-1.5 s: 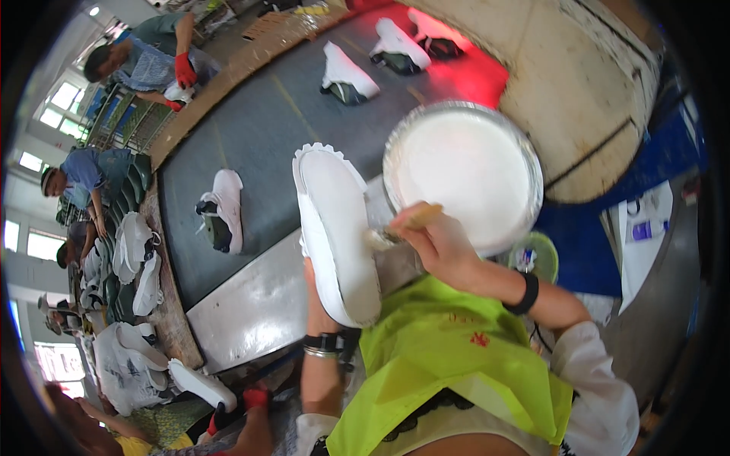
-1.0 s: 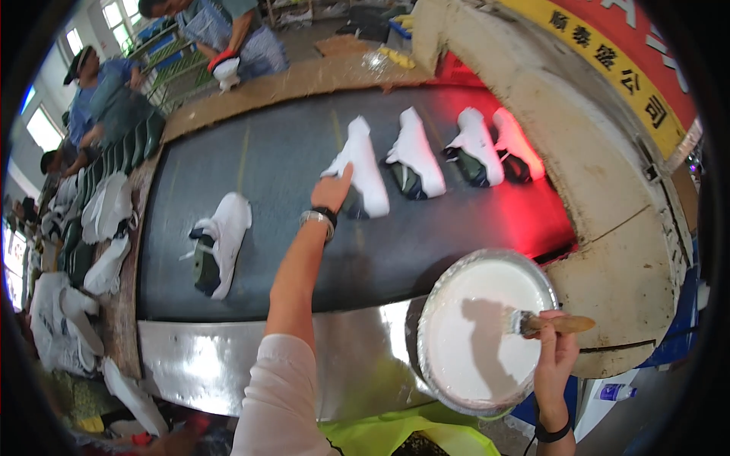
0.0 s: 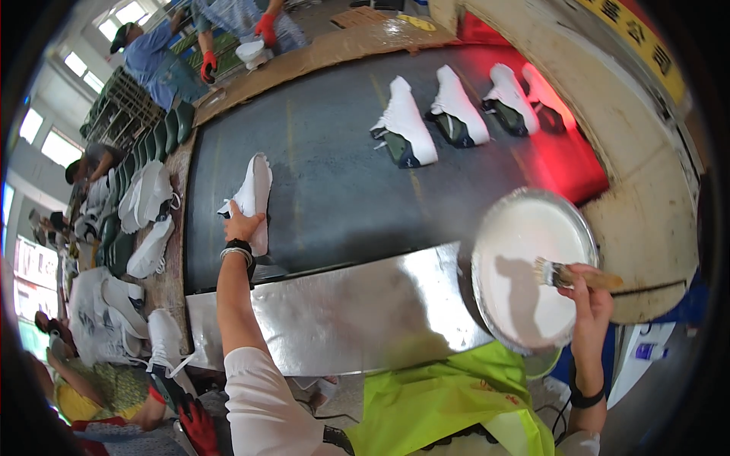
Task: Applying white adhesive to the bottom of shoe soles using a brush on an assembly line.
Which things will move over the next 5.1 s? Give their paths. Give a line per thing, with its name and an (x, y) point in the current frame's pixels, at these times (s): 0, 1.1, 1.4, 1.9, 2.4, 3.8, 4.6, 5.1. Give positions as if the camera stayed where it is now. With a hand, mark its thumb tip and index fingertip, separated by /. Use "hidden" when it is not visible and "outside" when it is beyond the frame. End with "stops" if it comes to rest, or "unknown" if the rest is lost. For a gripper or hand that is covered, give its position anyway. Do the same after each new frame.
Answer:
wooden-handled glue brush: (577, 277) (514, 262) (498, 236) (475, 259) (468, 277) (546, 258) (513, 248) (588, 264)
white and dark green sneaker: (251, 203) (438, 333) (444, 333) (445, 332) (445, 331) (455, 333) (450, 346) (387, 185)
left hand: (264, 214)/(230, 201) (437, 363)/(416, 329) (443, 366)/(416, 325) (447, 359)/(419, 319) (447, 357)/(418, 318) (447, 363)/(428, 324) (443, 374)/(421, 332) (390, 193)/(369, 175)
right hand: (579, 279)/(573, 269) (514, 265)/(506, 259) (492, 240)/(488, 242) (468, 265)/(466, 257) (467, 286)/(471, 281) (545, 262)/(544, 257) (508, 251)/(507, 249) (576, 263)/(573, 252)

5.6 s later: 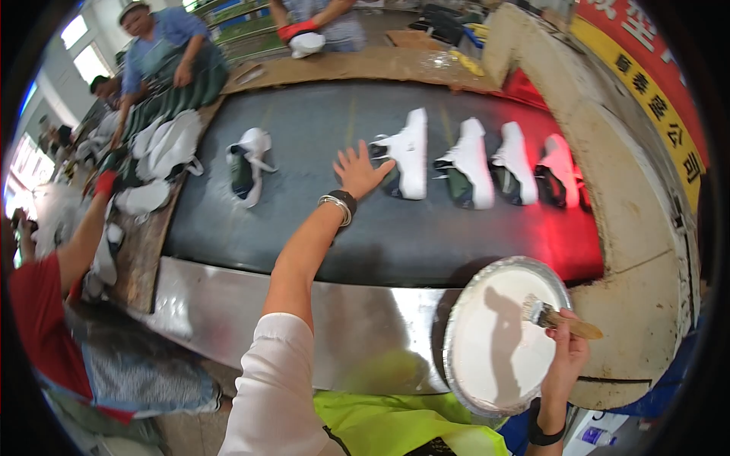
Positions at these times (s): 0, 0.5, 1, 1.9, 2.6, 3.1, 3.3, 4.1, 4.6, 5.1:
wooden-handled glue brush: (561, 320) (561, 316) (561, 370) (513, 345) (519, 324) (449, 292) (459, 320) (449, 292) (486, 335) (484, 312)
white and dark green sneaker: (248, 166) (244, 162) (271, 302) (291, 324) (378, 366) (387, 375) (384, 370) (390, 375) (371, 381) (381, 409)
left hand: (392, 168)/(353, 143) (255, 171)/(237, 177) (253, 296)/(267, 298) (287, 356)/(250, 311) (363, 406)/(350, 362) (372, 409)/(352, 361) (371, 406)/(350, 359) (379, 406)/(358, 358) (353, 414)/(354, 375) (356, 452)/(356, 408)
right hand: (560, 324)/(559, 312) (564, 315)/(557, 308) (568, 375)/(566, 357) (512, 347)/(512, 337) (522, 326)/(520, 320) (445, 293)/(439, 286) (449, 323)/(450, 318) (446, 293)/(445, 286) (484, 337)/(477, 326) (481, 313)/(482, 300)

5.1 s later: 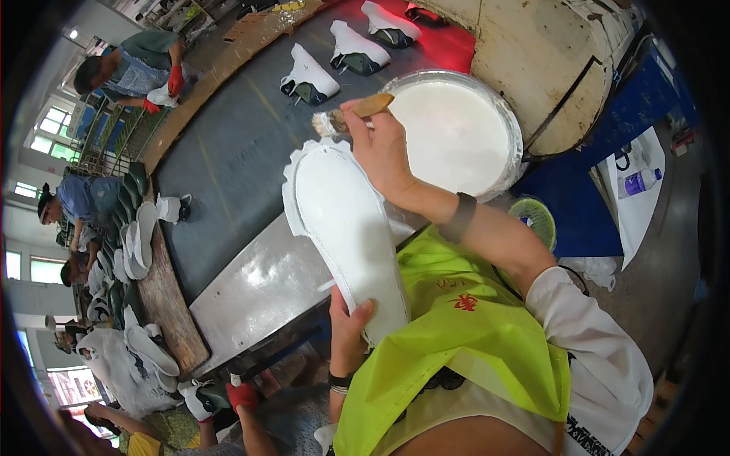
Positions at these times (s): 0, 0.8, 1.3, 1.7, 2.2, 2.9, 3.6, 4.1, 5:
wooden-handled glue brush: (352, 114) (430, 105) (426, 131) (432, 159) (404, 170) (403, 125) (439, 121) (400, 180) (455, 122)
white and dark green sneaker: (347, 239) (353, 217) (350, 213) (350, 216) (352, 223) (352, 230) (362, 212) (368, 216) (306, 130)
left hand: (370, 301)/(356, 269) (369, 265)/(344, 239) (367, 260)/(338, 232) (366, 266)/(339, 234) (371, 271)/(340, 240) (370, 277)/(336, 244) (376, 255)/(344, 228) (381, 258)/(351, 228) (310, 139)/(294, 139)
right hand: (347, 115)/(345, 109) (421, 107)/(416, 104) (415, 136)/(411, 134) (426, 162)/(422, 156) (404, 173)/(401, 170) (402, 130)/(408, 127) (436, 122)/(441, 118) (395, 176)/(392, 173) (444, 129)/(439, 126)

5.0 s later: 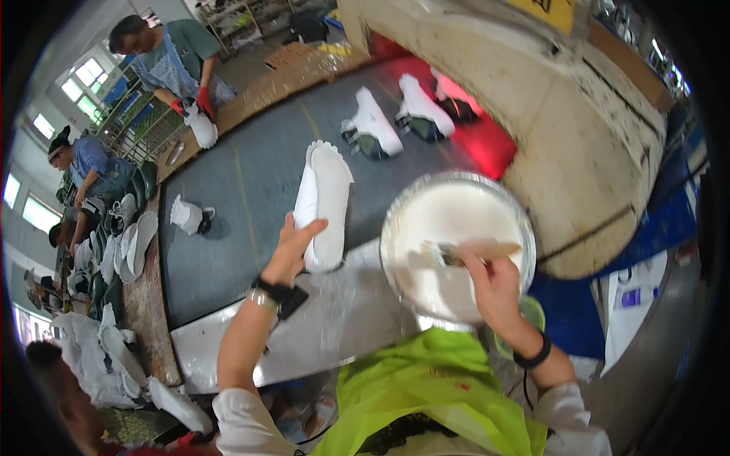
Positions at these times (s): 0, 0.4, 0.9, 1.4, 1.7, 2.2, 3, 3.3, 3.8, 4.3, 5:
wooden-handled glue brush: (477, 252) (497, 238) (488, 264) (473, 299) (485, 249) (482, 215) (467, 247) (448, 236) (478, 227) (412, 232) (387, 282)
white and dark green sneaker: (323, 206) (313, 153) (340, 147) stops
white and dark green sneaker: hidden hidden (203, 278) (203, 278) (203, 278) (211, 265) (302, 315) (346, 333) (367, 325) (382, 327) (377, 335)
left hand: (326, 222)/(309, 210) (333, 154)/(292, 162) outside outside (272, 262)/(246, 242) (228, 279)/(200, 276) (304, 352)/(308, 336) (353, 371)/(357, 352) (376, 369)/(366, 338) (386, 367)/(364, 331) (393, 365)/(367, 329)
right hand: (464, 257)/(460, 252) (498, 242)/(493, 234) (495, 266)/(488, 254) (482, 299)/(470, 286) (490, 249)/(483, 237) (485, 214)/(481, 206) (466, 244)/(462, 239) (446, 243)/(454, 242) (473, 225)/(467, 220) (409, 233)/(408, 228) (377, 289)/(378, 286)

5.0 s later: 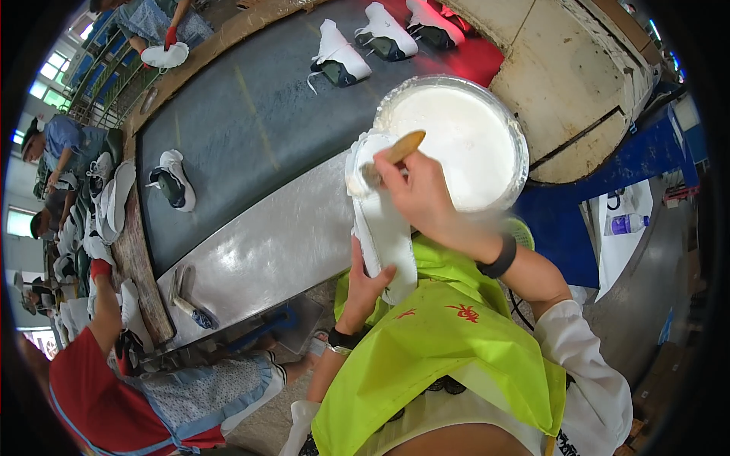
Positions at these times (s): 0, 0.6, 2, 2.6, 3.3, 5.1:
wooden-handled glue brush: (388, 160) (379, 119) (404, 127) (401, 195) (439, 146) (491, 134)
white and dark green sneaker: (381, 217) (382, 220) (378, 215) (372, 215) (317, 163) (332, 59)
white and dark green sneaker: (172, 180) (172, 180) (172, 180) (172, 180) (172, 180) (224, 171)
left hand: (396, 268)/(363, 234) (397, 263)/(364, 232) (384, 263)/(363, 232) (376, 262)/(366, 232) (315, 209)/(316, 194) (218, 181)/(227, 185)
right hand: (378, 166)/(378, 167) (372, 124)/(382, 126) (401, 136)/(399, 130) (397, 200)/(394, 200) (439, 150)/(434, 145) (495, 131)/(483, 127)

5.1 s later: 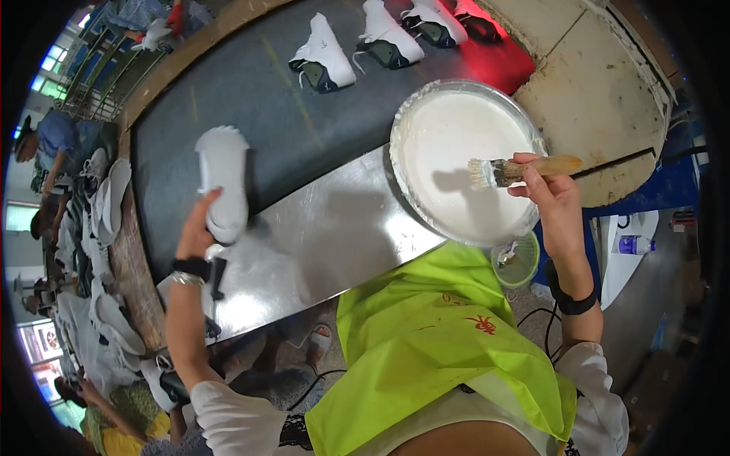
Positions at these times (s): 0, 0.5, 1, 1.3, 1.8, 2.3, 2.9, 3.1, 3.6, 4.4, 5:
wooden-handled glue brush: (524, 170) (539, 211) (564, 233) (508, 185) (479, 157) (467, 173) (454, 130) (475, 117) (421, 187) (447, 231) (445, 157)
white and dark green sneaker: (224, 182) (314, 205) (319, 274) (314, 279) (407, 243) (414, 246) (416, 244) (416, 244) (414, 255) (407, 246) (384, 242)
left hand: (217, 188)/(228, 191) (301, 248)/(291, 198) (307, 297)/(339, 268) (309, 335)/(264, 288) (400, 292)/(382, 254) (408, 292)/(385, 250) (406, 290)/(382, 248) (407, 291)/(382, 250) (410, 287)/(386, 249) (402, 285)/(385, 247) (380, 286)/(381, 258)
right hand: (528, 167)/(515, 160) (544, 211)/(529, 199) (573, 232)/(559, 218) (509, 184)/(500, 174) (476, 163)/(479, 163) (466, 167)/(457, 160) (449, 130)/(449, 135) (467, 118)/(470, 125) (412, 192)/(425, 193) (444, 234)/(437, 227) (447, 159)/(438, 148)

